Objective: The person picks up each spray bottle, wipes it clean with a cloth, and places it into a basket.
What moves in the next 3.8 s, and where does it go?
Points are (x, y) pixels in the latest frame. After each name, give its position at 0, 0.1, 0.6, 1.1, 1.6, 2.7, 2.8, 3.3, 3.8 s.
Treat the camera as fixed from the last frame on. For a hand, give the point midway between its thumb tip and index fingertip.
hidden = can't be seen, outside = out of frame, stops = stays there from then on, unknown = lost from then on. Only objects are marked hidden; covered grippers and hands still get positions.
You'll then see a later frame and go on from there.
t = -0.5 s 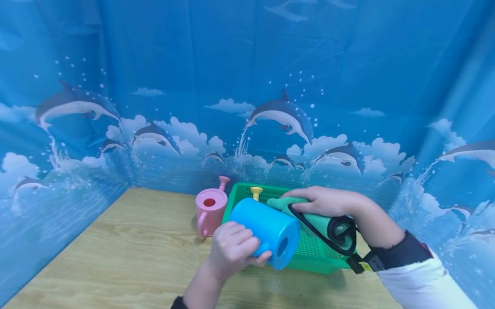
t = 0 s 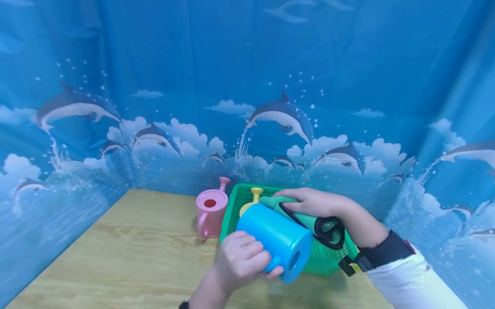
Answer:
blue plastic watering can: (275, 240) (277, 240) (272, 238) (268, 239) (271, 242) (265, 236) (263, 234) (253, 223) (249, 215)
green cloth with black trim: (309, 221) (306, 220) (308, 223) (324, 236) (330, 241) (315, 220) (319, 221) (326, 234) (330, 245)
left hand: (271, 267) (272, 269) (266, 264) (261, 261) (264, 265) (260, 254) (257, 250) (247, 232) (238, 220)
right hand: (275, 202) (273, 201) (274, 205) (284, 221) (290, 225) (296, 197) (300, 197) (311, 208) (319, 218)

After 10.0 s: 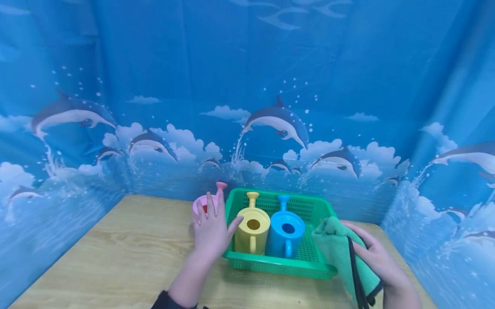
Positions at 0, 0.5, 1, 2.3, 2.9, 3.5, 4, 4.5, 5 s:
pink plastic watering can: (207, 210) (207, 210) (207, 210) (207, 210) (207, 218) (205, 221) (197, 223) (192, 216) (200, 209)
left hand: (230, 203) (203, 209) (197, 218) (196, 228) (196, 229) (190, 217) (182, 213) (179, 208) (175, 204)

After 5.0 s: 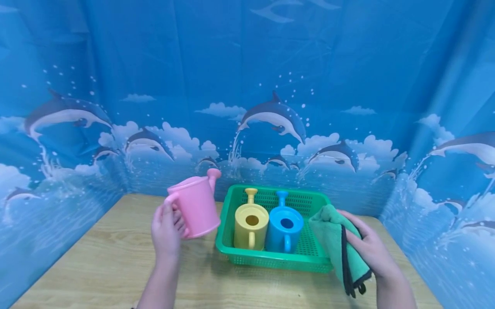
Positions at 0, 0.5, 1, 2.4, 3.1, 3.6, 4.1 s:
green cloth with black trim: (338, 245) (332, 242) (322, 244) (296, 222) (285, 220) (269, 235) (285, 224)
pink plastic watering can: (195, 207) (225, 218) (258, 239) (270, 232) (262, 228) (247, 212) (261, 224)
left hand: (172, 203) (200, 210) (231, 228) (259, 222) (252, 219) (226, 207) (247, 218)
right hand: (337, 218) (333, 216) (322, 218) (288, 222) (277, 219) (260, 247) (276, 223)

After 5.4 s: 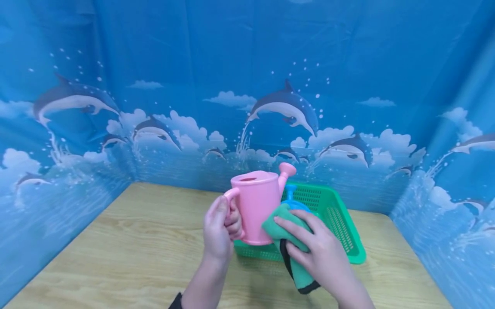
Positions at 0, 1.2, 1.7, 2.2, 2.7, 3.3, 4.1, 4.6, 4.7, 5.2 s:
green cloth with black trim: (289, 239) (294, 243) (309, 242) (314, 232) (301, 249) (308, 242) (319, 234) (315, 244) (315, 247) (318, 242)
pink plastic watering can: (257, 207) (255, 207) (267, 213) (277, 222) (254, 205) (262, 208) (282, 222) (269, 211) (265, 209) (272, 213)
left hand: (231, 198) (228, 198) (237, 203) (247, 212) (222, 200) (226, 204) (250, 217) (233, 210) (229, 209) (236, 210)
right hand: (279, 230) (284, 229) (298, 216) (311, 205) (287, 221) (296, 209) (313, 199) (302, 210) (301, 212) (306, 206)

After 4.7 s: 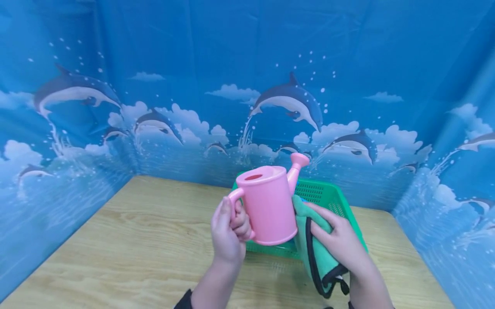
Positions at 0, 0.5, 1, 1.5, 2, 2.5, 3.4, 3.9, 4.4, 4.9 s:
green cloth with black trim: (317, 244) (320, 239) (327, 224) (315, 237) (316, 249) (324, 240) (330, 232) (333, 230) (334, 230) (330, 228)
pink plastic watering can: (268, 205) (275, 209) (288, 218) (269, 206) (257, 198) (256, 196) (250, 191) (251, 195) (254, 196) (258, 200)
left hand: (231, 205) (238, 206) (253, 215) (230, 205) (221, 201) (231, 204) (247, 212) (251, 222) (255, 224) (259, 229)
right hand: (304, 209) (308, 203) (327, 194) (303, 205) (300, 217) (315, 206) (327, 199) (330, 198) (332, 197) (328, 196)

